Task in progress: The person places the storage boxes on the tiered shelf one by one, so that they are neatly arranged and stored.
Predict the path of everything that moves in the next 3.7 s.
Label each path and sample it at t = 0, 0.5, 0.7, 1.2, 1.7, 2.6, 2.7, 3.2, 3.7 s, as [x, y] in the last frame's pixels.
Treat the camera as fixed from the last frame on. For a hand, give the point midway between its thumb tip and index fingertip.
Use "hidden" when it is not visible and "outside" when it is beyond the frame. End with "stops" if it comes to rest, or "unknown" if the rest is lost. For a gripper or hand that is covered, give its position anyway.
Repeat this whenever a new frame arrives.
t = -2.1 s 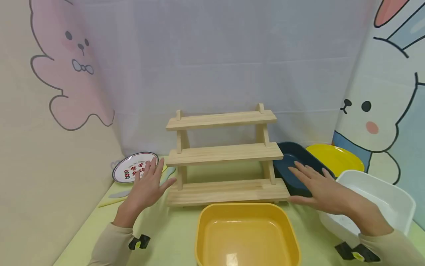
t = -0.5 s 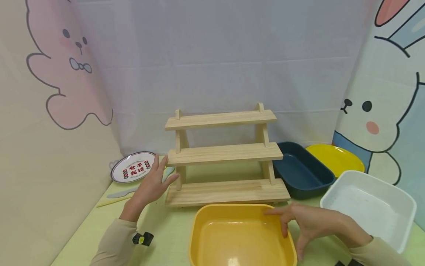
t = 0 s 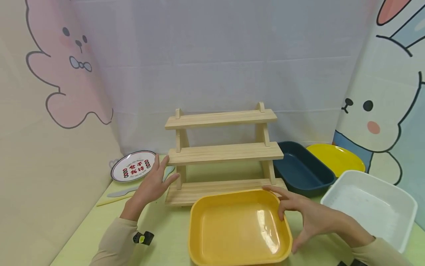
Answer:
yellow storage box: [240, 228] [239, 224] [239, 221] [242, 210] [251, 177] [229, 122] [228, 119] [224, 112] [220, 108]
right hand: [285, 234] [285, 228] [286, 227] [291, 216] [304, 191] [268, 124] [264, 120] [252, 111] [248, 107]

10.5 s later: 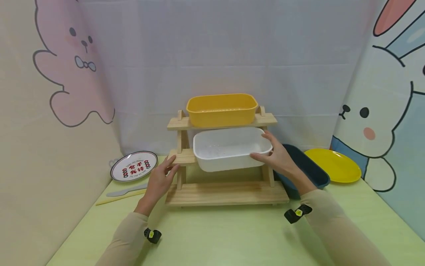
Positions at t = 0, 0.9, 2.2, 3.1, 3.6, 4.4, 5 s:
dark blue storage box: [300, 171] [300, 171] [300, 171] [300, 171] [300, 172] [305, 172] [335, 148]
right hand: [256, 143] [248, 141] [288, 153] [314, 171] [326, 170] [335, 169] [370, 155]

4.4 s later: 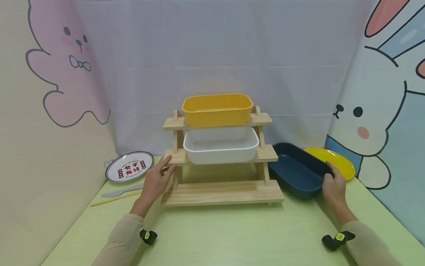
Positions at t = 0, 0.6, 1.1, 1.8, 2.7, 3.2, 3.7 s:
dark blue storage box: [299, 170] [328, 147] [298, 163] [247, 191] [222, 187] stops
right hand: [329, 167] [363, 154] unknown

